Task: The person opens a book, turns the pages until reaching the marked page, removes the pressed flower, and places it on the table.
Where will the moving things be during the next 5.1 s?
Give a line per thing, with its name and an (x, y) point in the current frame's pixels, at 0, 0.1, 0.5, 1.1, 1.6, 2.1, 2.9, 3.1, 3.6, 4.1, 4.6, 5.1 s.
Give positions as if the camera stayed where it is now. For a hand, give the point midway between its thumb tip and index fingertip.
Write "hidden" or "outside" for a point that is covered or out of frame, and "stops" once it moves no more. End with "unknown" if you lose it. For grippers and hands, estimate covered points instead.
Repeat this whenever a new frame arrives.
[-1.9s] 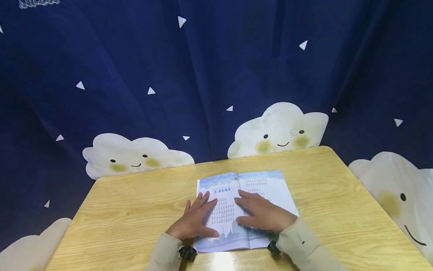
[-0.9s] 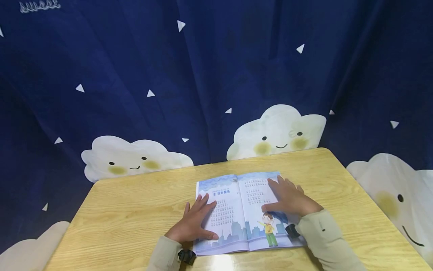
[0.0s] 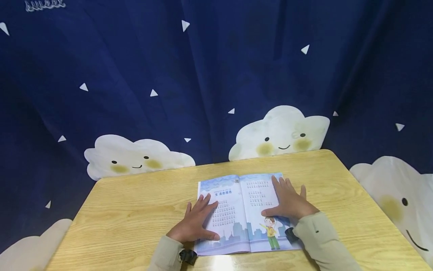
right hand: (269, 195) (270, 194) (272, 195) (269, 192) (270, 183) (281, 181) (284, 182) (285, 182) (280, 184) (258, 199) (249, 206) (242, 212)

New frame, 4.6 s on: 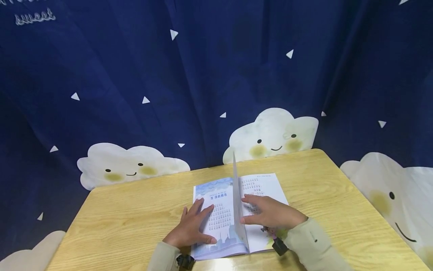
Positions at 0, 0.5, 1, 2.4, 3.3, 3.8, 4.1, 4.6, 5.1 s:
right hand: (243, 208) (236, 214) (233, 217) (231, 220) (240, 205) (258, 195) (264, 197) (265, 196) (268, 196)

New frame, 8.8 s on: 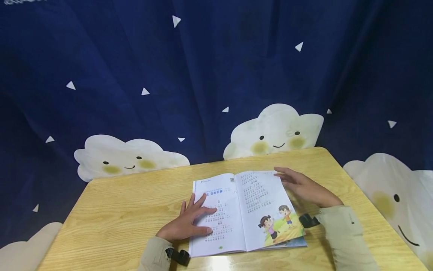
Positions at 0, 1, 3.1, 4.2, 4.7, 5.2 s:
right hand: (278, 175) (253, 189) (230, 213) (230, 214) (230, 214) (239, 196)

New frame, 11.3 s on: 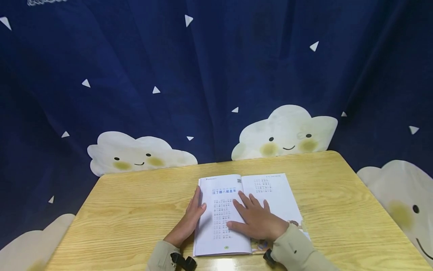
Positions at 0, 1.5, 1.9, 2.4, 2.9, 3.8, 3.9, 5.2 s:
left hand: (204, 194) (223, 219) unknown

